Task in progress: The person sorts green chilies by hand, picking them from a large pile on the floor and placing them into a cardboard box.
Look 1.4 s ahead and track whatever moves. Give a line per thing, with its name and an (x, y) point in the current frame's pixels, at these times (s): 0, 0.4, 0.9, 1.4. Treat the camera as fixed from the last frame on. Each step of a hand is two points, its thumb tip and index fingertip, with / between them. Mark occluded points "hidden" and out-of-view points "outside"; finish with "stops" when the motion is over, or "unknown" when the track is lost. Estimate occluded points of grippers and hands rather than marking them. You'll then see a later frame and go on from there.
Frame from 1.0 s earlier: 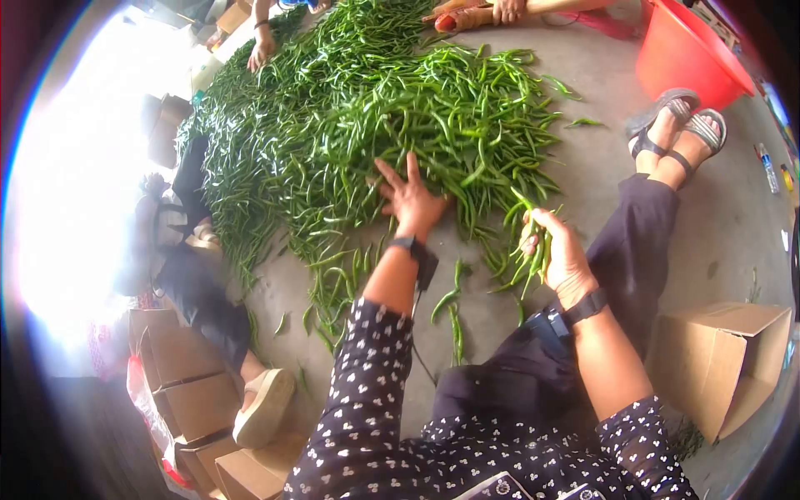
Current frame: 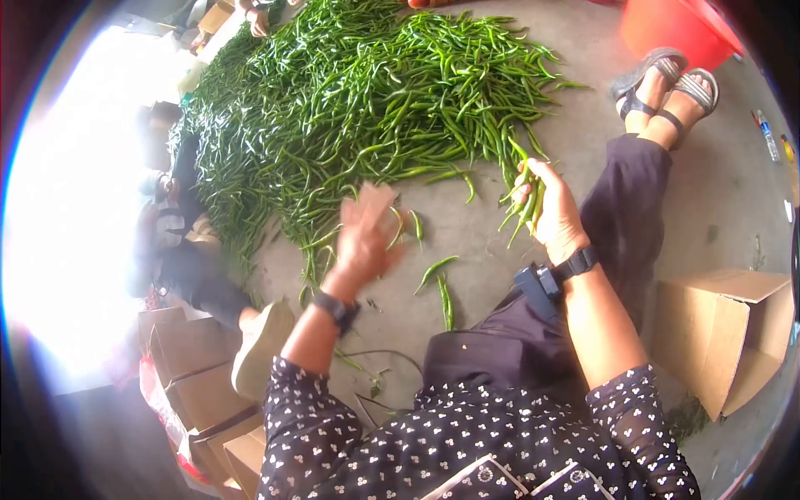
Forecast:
left hand: (402, 247)/(409, 217) (371, 226)/(367, 207) (346, 239)/(317, 238) (461, 233)/(466, 211)

